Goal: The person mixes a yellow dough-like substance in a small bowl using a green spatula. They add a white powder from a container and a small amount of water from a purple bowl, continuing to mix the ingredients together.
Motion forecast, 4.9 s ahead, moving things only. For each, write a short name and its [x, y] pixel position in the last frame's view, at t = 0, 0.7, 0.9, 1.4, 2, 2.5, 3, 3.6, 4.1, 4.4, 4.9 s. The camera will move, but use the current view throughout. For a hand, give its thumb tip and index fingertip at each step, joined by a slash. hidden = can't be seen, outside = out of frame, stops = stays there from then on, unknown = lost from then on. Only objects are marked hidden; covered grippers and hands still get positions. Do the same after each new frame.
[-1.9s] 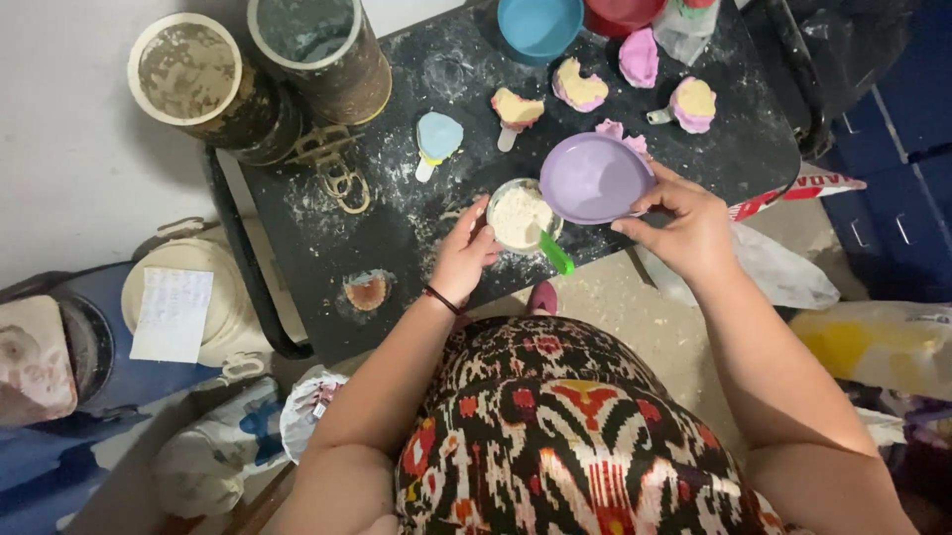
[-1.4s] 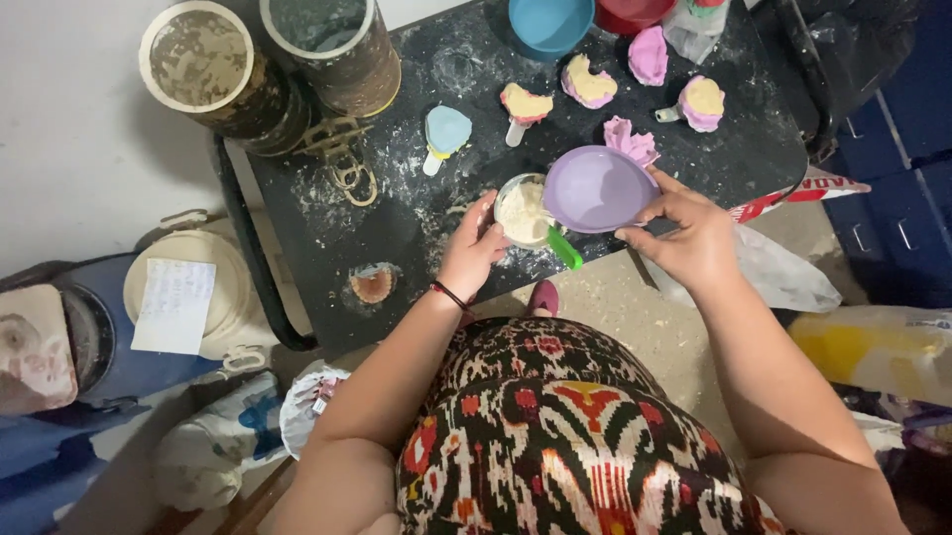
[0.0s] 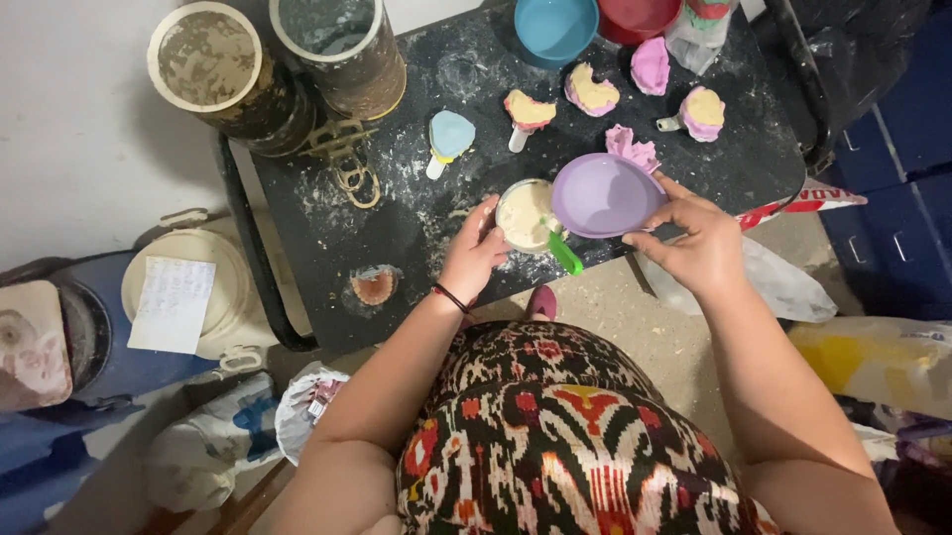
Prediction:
purple plastic bowl: [607, 195] [469, 51] [459, 42] [461, 51] stops
green spatula: [562, 250] [562, 250] [562, 250] [562, 250] [584, 227] [561, 211] [564, 222] [572, 218] [581, 206] [559, 218] [569, 211]
left hand: [498, 228]/[495, 199] [476, 250]/[469, 223] [462, 254]/[457, 229] [529, 263]/[500, 185] [538, 262]/[519, 180] [536, 261]/[519, 178] [540, 245]/[521, 179] [539, 251]/[520, 175] stops
right hand: [627, 236]/[649, 223] [481, 98]/[498, 97] [467, 89]/[483, 85] [570, 244]/[552, 193] [569, 234]/[564, 218] [542, 224]/[534, 214] [544, 233]/[538, 225] [549, 233]/[545, 223] [557, 221]/[553, 212] [535, 230]/[532, 221] [548, 221]/[541, 212]

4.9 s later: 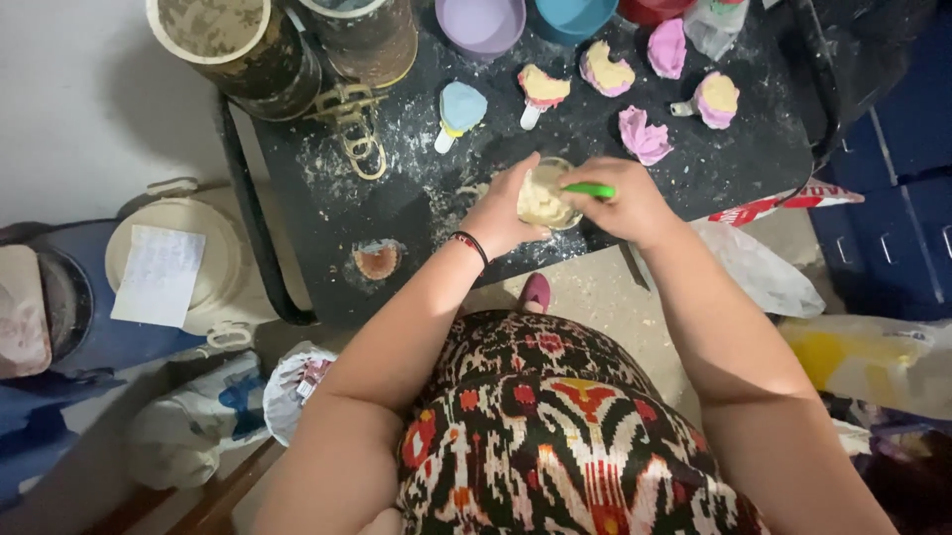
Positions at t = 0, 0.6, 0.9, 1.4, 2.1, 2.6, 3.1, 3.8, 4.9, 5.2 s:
purple plastic bowl: [479, 18] [479, 18] [479, 18] [479, 18] [475, 10] [591, 88] [625, 169] [620, 174] [555, 57] [490, 15]
green spatula: [582, 190] [572, 183] [588, 202] [590, 221] stops
left hand: [548, 232]/[536, 156] [549, 233]/[535, 154] [548, 232]/[533, 152] [549, 230]/[540, 156] [506, 259]/[478, 195] [524, 265]/[501, 211] [536, 269]/[513, 209] [533, 272]/[507, 211] [520, 266]/[490, 211] [499, 265]/[472, 212]
right hand: [563, 198]/[556, 188] [555, 191]/[544, 187] [569, 212]/[563, 204] [586, 220]/[563, 214] [485, 59]/[494, 54] [596, 152]/[619, 131] [633, 217]/[653, 205] [635, 217]/[653, 209] [570, 105]/[587, 95] [497, 57]/[513, 59]

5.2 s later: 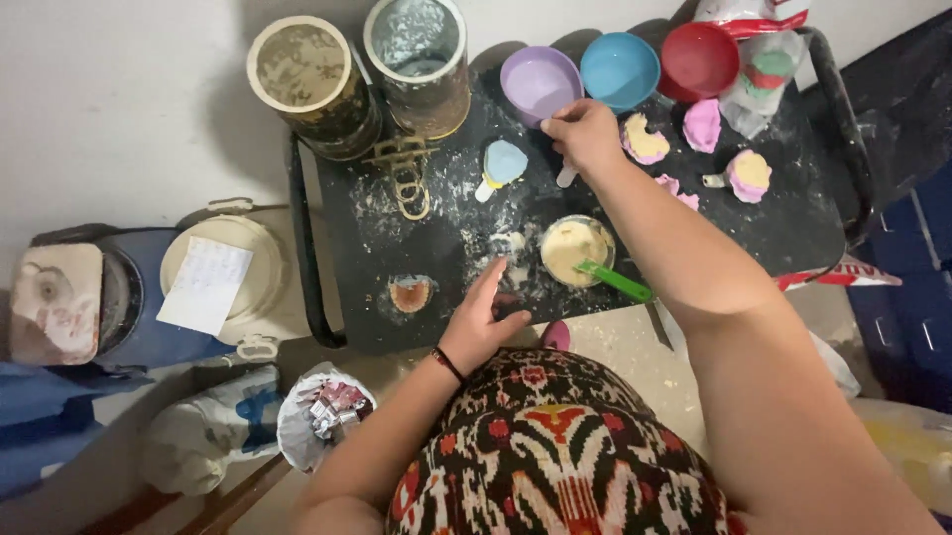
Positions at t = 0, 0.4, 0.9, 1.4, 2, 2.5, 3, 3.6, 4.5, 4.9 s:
green spatula: [611, 278] [611, 278] [615, 277] [628, 274] [634, 249] [626, 235] [623, 231] [639, 242] [629, 230] [624, 226]
left hand: [528, 311]/[506, 257] [539, 303]/[510, 250] [575, 292]/[577, 216] [586, 291]/[574, 212] stops
right hand: [544, 120]/[558, 123] [557, 146]/[571, 110] [597, 279]/[592, 260] [604, 284]/[601, 271] [616, 265]/[611, 257] [609, 252]/[604, 239] [601, 244]/[600, 234] [614, 255]/[609, 247] [610, 245]/[607, 237] [601, 241]/[597, 233]

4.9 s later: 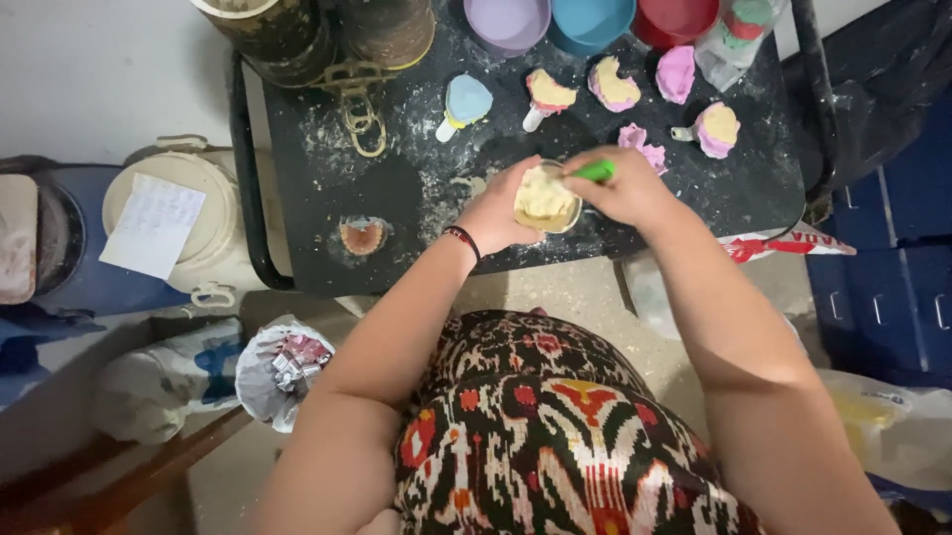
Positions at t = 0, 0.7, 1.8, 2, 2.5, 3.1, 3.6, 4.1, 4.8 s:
small mixing bowl of yellow paste: [546, 198] [542, 201] [564, 199] [559, 185] [560, 189] [554, 184] [564, 187] [560, 181] [572, 190]
left hand: [544, 237]/[535, 159] [534, 238]/[528, 147] [533, 174]/[559, 154] [528, 153]/[545, 140] [519, 156]/[544, 141] [517, 155]/[538, 139] [530, 152]/[557, 146] [524, 151]/[549, 147] [538, 161]/[561, 157]
right hand: [560, 187]/[557, 178] [592, 168]/[590, 167] [628, 143]/[609, 150] [634, 155]/[642, 168] [599, 168]/[617, 174] [596, 198]/[605, 212] [616, 167]/[632, 179] [609, 194]/[616, 211] [613, 170]/[617, 201]

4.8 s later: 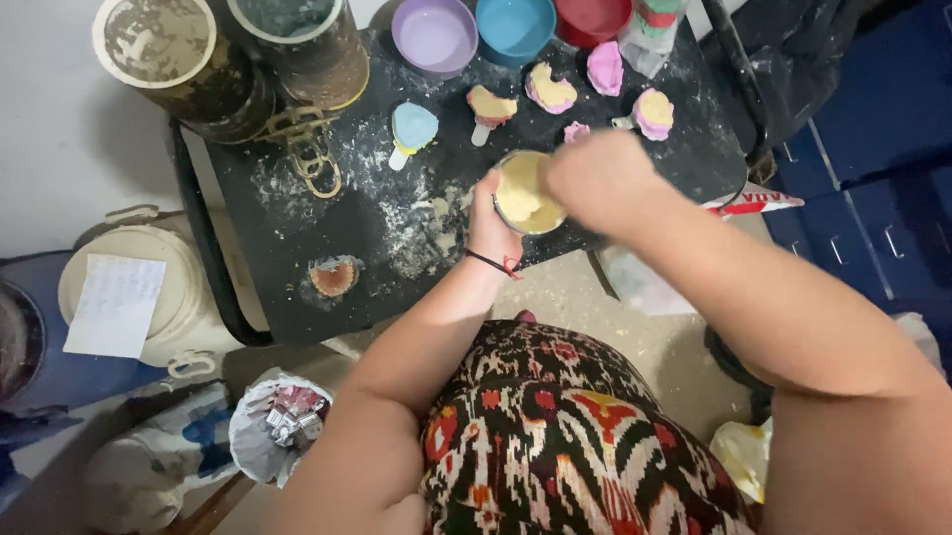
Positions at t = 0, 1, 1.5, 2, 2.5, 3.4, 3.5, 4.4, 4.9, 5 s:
small mixing bowl of yellow paste: [530, 192] [535, 192] [538, 193] [535, 191] [543, 193] [552, 196] [553, 191] [572, 202] [580, 206] [580, 206]
green spatula: hidden hidden hidden hidden hidden [636, 216] [649, 206] [637, 210] [682, 181] [678, 173]
left hand: [492, 170]/[513, 162] [495, 168]/[519, 163] [501, 167]/[523, 160] [500, 168]/[517, 161] [509, 168]/[525, 162] [511, 166]/[537, 161] [512, 163]/[536, 159] [537, 190]/[543, 167] [565, 164]/[552, 123] [569, 152]/[556, 143]
right hand: [562, 167]/[572, 195] [586, 168]/[603, 179] [576, 182]/[585, 202] [591, 199]/[600, 218] [598, 197]/[611, 208] [674, 224]/[655, 215] [685, 217]/[675, 204] [660, 214]/[619, 233] [693, 189]/[644, 204] [666, 181]/[645, 182]

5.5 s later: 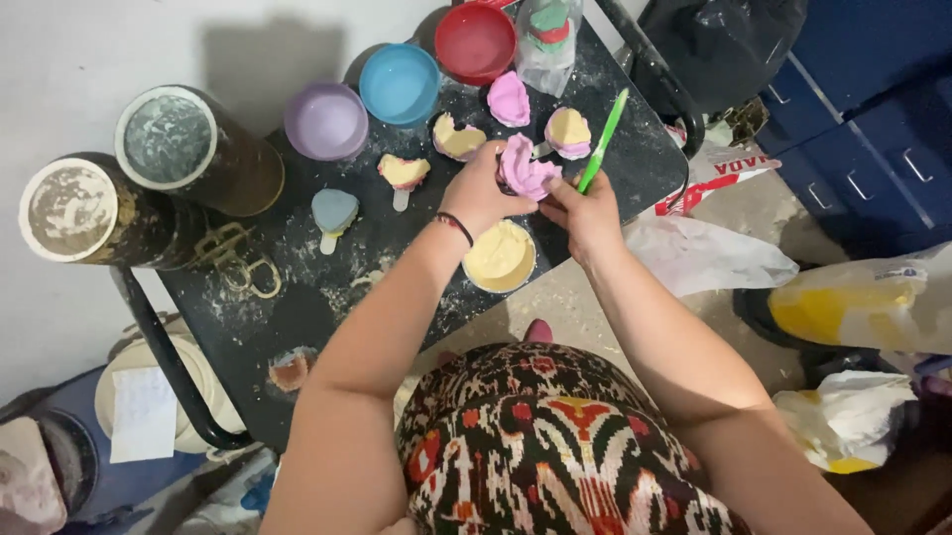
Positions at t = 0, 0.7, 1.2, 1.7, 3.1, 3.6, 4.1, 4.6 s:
green spatula: [601, 144] [621, 158] [615, 177] [566, 257] [530, 285] [548, 285] [561, 279] [532, 275]
pink dental impression mold: [527, 168] [534, 187] [508, 212] [412, 269] [461, 265] [465, 265] [463, 265] [430, 268]
left hand: [540, 206]/[507, 148] [548, 228]/[508, 142] [531, 239]/[482, 157] [454, 291]/[390, 237] [491, 291]/[440, 228] [493, 293]/[444, 226] [491, 292]/[443, 227] [461, 286]/[407, 234]
right hand: [553, 176]/[575, 177] [562, 200]/[587, 198] [590, 208]/[581, 209] [590, 249]/[594, 241] [538, 307]/[548, 287] [563, 299]/[569, 284] [572, 290]/[575, 273] [536, 284]/[535, 271]

